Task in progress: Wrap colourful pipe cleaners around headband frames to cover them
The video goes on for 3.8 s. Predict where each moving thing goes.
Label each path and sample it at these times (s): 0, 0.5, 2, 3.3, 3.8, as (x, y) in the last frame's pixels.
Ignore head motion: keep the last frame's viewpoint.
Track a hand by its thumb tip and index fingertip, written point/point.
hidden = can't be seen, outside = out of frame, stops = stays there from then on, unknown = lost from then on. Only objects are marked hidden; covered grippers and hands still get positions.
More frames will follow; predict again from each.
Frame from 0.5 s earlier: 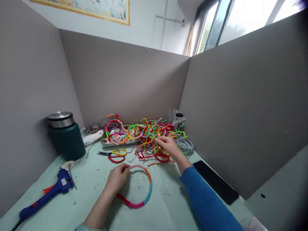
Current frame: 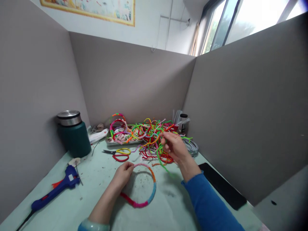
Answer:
green pipe cleaner: (159, 158) (143, 179) (135, 164) (142, 181) (149, 182)
right hand: (163, 134)/(159, 136) (139, 159)/(138, 167) (139, 165)/(139, 171) (150, 150)/(148, 154) (141, 165)/(140, 170)

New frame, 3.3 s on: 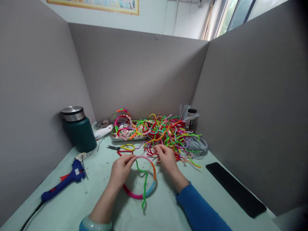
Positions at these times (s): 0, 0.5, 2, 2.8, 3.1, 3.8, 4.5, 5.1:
multicoloured wrapped headband: (152, 189) (154, 189) (152, 162) (155, 202) (153, 204) (152, 206) (151, 209) (146, 206)
green pipe cleaner: (146, 180) (153, 181) (141, 182) (141, 181) (141, 183) (142, 184) (141, 184) (144, 185)
left hand: (136, 157)/(137, 158) (137, 156)/(138, 158) (141, 158)/(141, 163) (139, 161)/(139, 168) (139, 163)/(139, 168) (140, 163)/(140, 168) (141, 163)/(142, 168) (141, 163)/(142, 164)
right hand: (154, 147)/(152, 152) (144, 163)/(143, 168) (138, 194)/(139, 184) (144, 164)/(143, 165) (144, 165)/(143, 165) (145, 166)/(144, 166) (144, 166)/(142, 168) (145, 164)/(143, 165)

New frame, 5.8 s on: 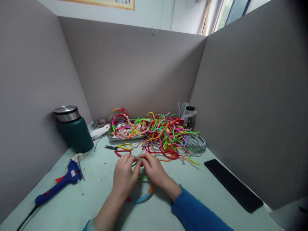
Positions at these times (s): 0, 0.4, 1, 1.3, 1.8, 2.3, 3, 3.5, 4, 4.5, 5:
multicoloured wrapped headband: (141, 200) (141, 203) (142, 204) (142, 207) (142, 208) (141, 212) (142, 210) (141, 204) (139, 198) (138, 189) (132, 149)
green pipe cleaner: (144, 178) (142, 178) (140, 182) (141, 184) (141, 187) (143, 188) (136, 195) (142, 194) (143, 189) (141, 156) (142, 148)
left hand: (139, 162)/(139, 162) (136, 160)/(137, 162) (137, 161)/(138, 163) (137, 161)/(139, 165) (135, 162)/(137, 166) (138, 162)/(139, 167) (139, 163)/(140, 166) (141, 163)/(143, 162) (140, 163)/(143, 161) (142, 160)/(141, 156) (133, 156)/(132, 154)
right hand: (143, 159)/(139, 160) (142, 162)/(139, 162) (141, 163)/(139, 163) (142, 165)/(140, 165) (141, 166)/(139, 163) (143, 165)/(142, 165) (142, 165)/(143, 165) (144, 162)/(145, 162) (143, 160)/(144, 159) (143, 158)/(142, 157) (139, 167)/(135, 156)

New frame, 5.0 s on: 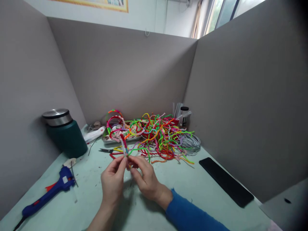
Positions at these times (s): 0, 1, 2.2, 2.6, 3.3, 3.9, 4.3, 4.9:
multicoloured wrapped headband: (126, 151) (134, 155) (135, 158) (135, 160) (132, 158) (132, 160) (133, 162) (127, 172)
green pipe cleaner: (136, 150) (133, 190) (135, 182) (136, 182) (141, 185) (134, 180) (137, 162) (120, 139)
left hand: (127, 159)/(126, 157) (134, 163)/(135, 160) (130, 160)/(131, 164) (131, 162)/(133, 162) (134, 166)/(133, 169) (137, 170)/(135, 175) (138, 171)/(140, 171) (128, 162)/(131, 159)
right hand: (133, 170)/(129, 158) (138, 162)/(137, 166) (139, 169)/(131, 167) (140, 169)/(132, 166) (141, 161)/(137, 162) (139, 161)/(141, 166) (137, 162)/(140, 167) (155, 144)/(149, 148)

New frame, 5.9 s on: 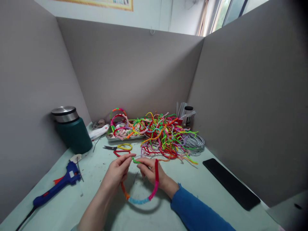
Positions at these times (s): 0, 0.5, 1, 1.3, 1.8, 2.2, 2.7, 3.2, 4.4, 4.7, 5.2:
multicoloured wrapped headband: (139, 201) (136, 201) (135, 201) (133, 202) (132, 212) (131, 214) (133, 209) (136, 194) (134, 192) (137, 192) (134, 202)
green pipe cleaner: (136, 162) (138, 161) (140, 157) (143, 157) (140, 165) (145, 153) (150, 152) (160, 175) (134, 165) (134, 160) (138, 161)
left hand: (134, 157)/(136, 155) (134, 158)/(136, 154) (133, 158)/(133, 156) (132, 158)/(132, 157) (138, 165)/(141, 169) (142, 167)/(142, 170) (144, 169)/(144, 172) (138, 162)/(138, 160) (130, 156)/(130, 155) (132, 155)/(131, 153) (136, 162)/(136, 162)
right hand: (138, 166)/(133, 162) (137, 167)/(135, 163) (145, 159)/(144, 159) (148, 158)/(146, 158) (140, 169)/(137, 168) (148, 153)/(144, 153) (153, 148)/(154, 155) (145, 168)/(145, 173) (131, 174)/(132, 162) (138, 165)/(137, 167) (142, 161)/(139, 160)

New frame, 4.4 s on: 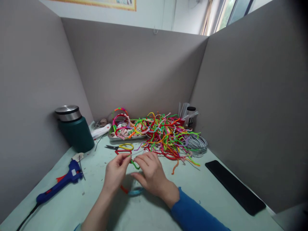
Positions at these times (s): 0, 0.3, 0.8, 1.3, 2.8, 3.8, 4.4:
multicoloured wrapped headband: (136, 192) (138, 192) (135, 203) (133, 210) (138, 197) (136, 203) (139, 207)
green pipe cleaner: (135, 166) (136, 161) (140, 161) (143, 165) (139, 156) (142, 158) (142, 160)
left hand: (132, 156)/(132, 155) (134, 155)/(132, 153) (138, 162)/(138, 162) (142, 168)/(140, 170) (134, 158)/(134, 160) (141, 164)/(142, 164) (141, 163)/(141, 167)
right hand: (133, 174)/(134, 162) (139, 166)/(139, 167) (144, 162)/(141, 160) (145, 162)/(145, 164) (147, 158)/(143, 156) (147, 155)/(143, 155) (145, 157)/(144, 162)

